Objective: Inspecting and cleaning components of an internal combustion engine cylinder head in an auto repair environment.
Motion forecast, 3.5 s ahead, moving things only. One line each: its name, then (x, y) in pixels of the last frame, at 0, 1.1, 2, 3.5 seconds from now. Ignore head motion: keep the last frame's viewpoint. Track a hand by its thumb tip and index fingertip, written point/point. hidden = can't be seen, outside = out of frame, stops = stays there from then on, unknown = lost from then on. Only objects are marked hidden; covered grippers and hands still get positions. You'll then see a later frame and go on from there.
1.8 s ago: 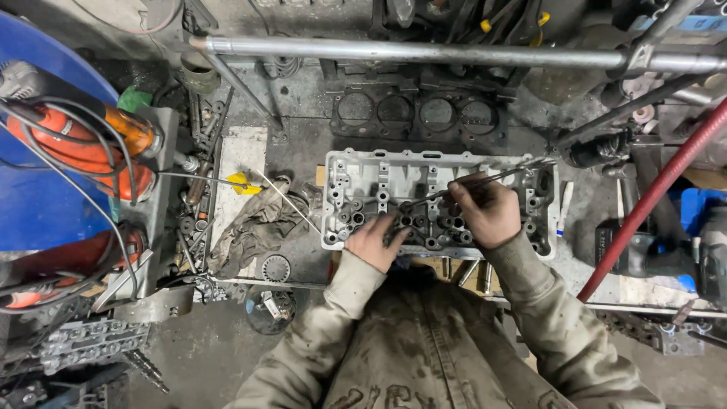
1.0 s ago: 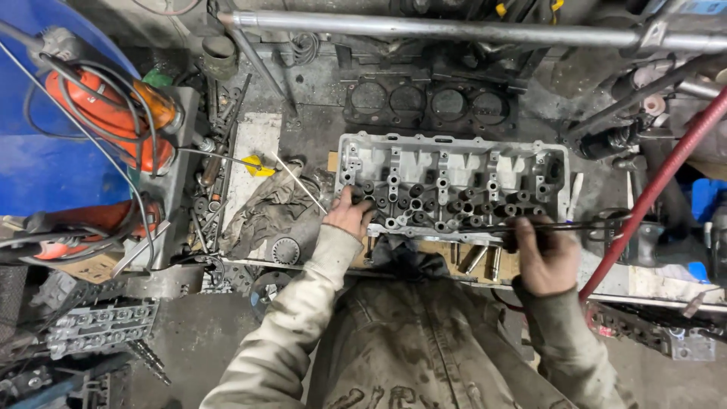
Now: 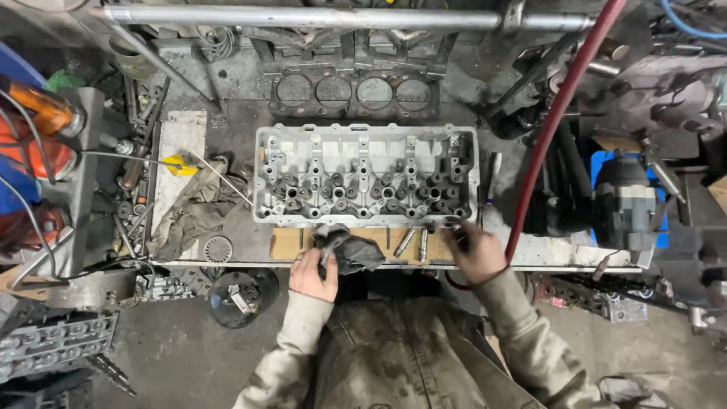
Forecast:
grey cloth rag: (350, 250) (485, 312) (407, 240) (526, 263)
left hand: (333, 257)/(324, 255) (499, 300)/(474, 315) (434, 287)/(427, 224) (448, 183)/(444, 171)
right hand: (444, 234)/(454, 222) (500, 342)/(487, 334) (438, 252)/(406, 234) (572, 272)/(554, 276)

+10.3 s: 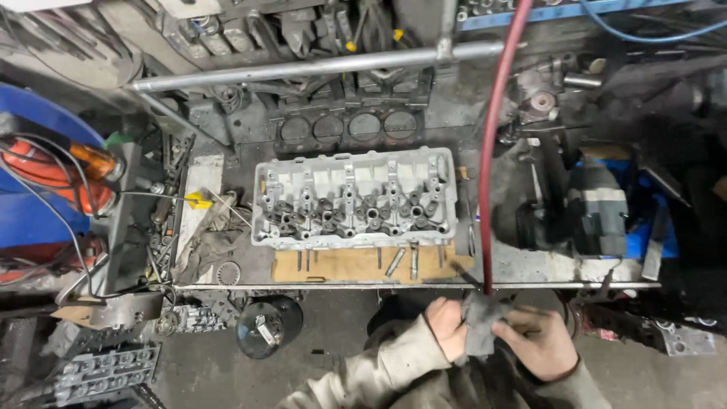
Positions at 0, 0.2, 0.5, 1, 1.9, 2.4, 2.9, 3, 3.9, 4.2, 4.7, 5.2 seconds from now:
grey cloth rag: (480, 322) (535, 309) outside outside outside outside outside outside outside outside outside outside
left hand: (474, 321)/(470, 318) (511, 340)/(516, 335) outside outside (695, 404)/(696, 382) outside outside outside outside outside outside outside
right hand: (494, 319)/(508, 321) (551, 334)/(554, 304) (635, 404)/(637, 365) outside/(642, 391) outside outside outside outside outside outside outside outside

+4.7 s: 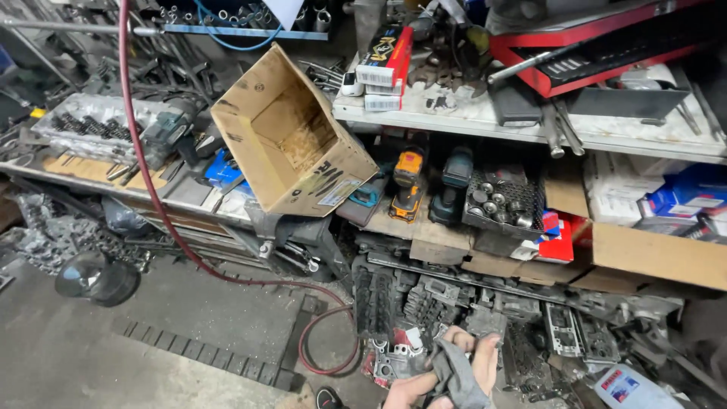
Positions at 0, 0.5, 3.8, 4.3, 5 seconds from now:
grey cloth rag: (457, 375) (369, 331) hidden (426, 345) (463, 362)
left hand: (441, 400)/(444, 372) (390, 348)/(378, 322) unknown
right hand: (496, 336)/(464, 350) (452, 342)/(391, 301) unknown

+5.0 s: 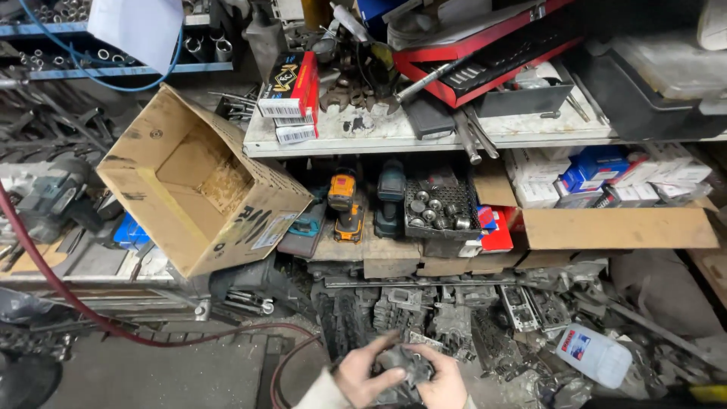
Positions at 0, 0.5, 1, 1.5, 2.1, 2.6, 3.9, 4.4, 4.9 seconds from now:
grey cloth rag: (400, 373) (380, 365) (358, 371) (330, 369) (327, 369) (350, 382) outside outside outside
perforated black tray of metal tappets: (440, 204) (440, 204) (450, 210) (444, 208) (486, 206) (539, 209) (453, 213) stops
left hand: (394, 373)/(390, 333) (367, 352)/(374, 341) (344, 366)/(352, 356) (319, 360)/(330, 351) (316, 364)/(328, 353) (339, 370)/(350, 363) outside unknown
right hand: (411, 372)/(408, 348) (441, 303)/(426, 283) (454, 229)/(434, 246) (435, 225)/(425, 247) (489, 235)/(480, 248) (540, 244)/(530, 258) outside outside outside

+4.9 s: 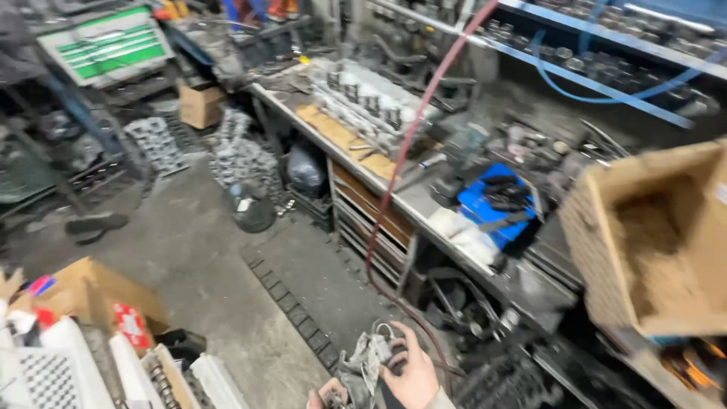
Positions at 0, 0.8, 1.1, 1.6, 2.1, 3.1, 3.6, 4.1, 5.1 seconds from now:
grey cloth rag: (366, 366) (302, 204) (283, 185) (170, 131) (169, 79) (225, 117) (312, 140) (383, 148) (421, 102)
right hand: (379, 366)/(386, 331) (319, 204)/(321, 210) (288, 163)/(286, 177) (178, 92)/(154, 108) (178, 73)/(168, 82) (216, 132)/(218, 103) (292, 150)/(304, 120) (379, 167)/(392, 151) (433, 201)/(445, 196)

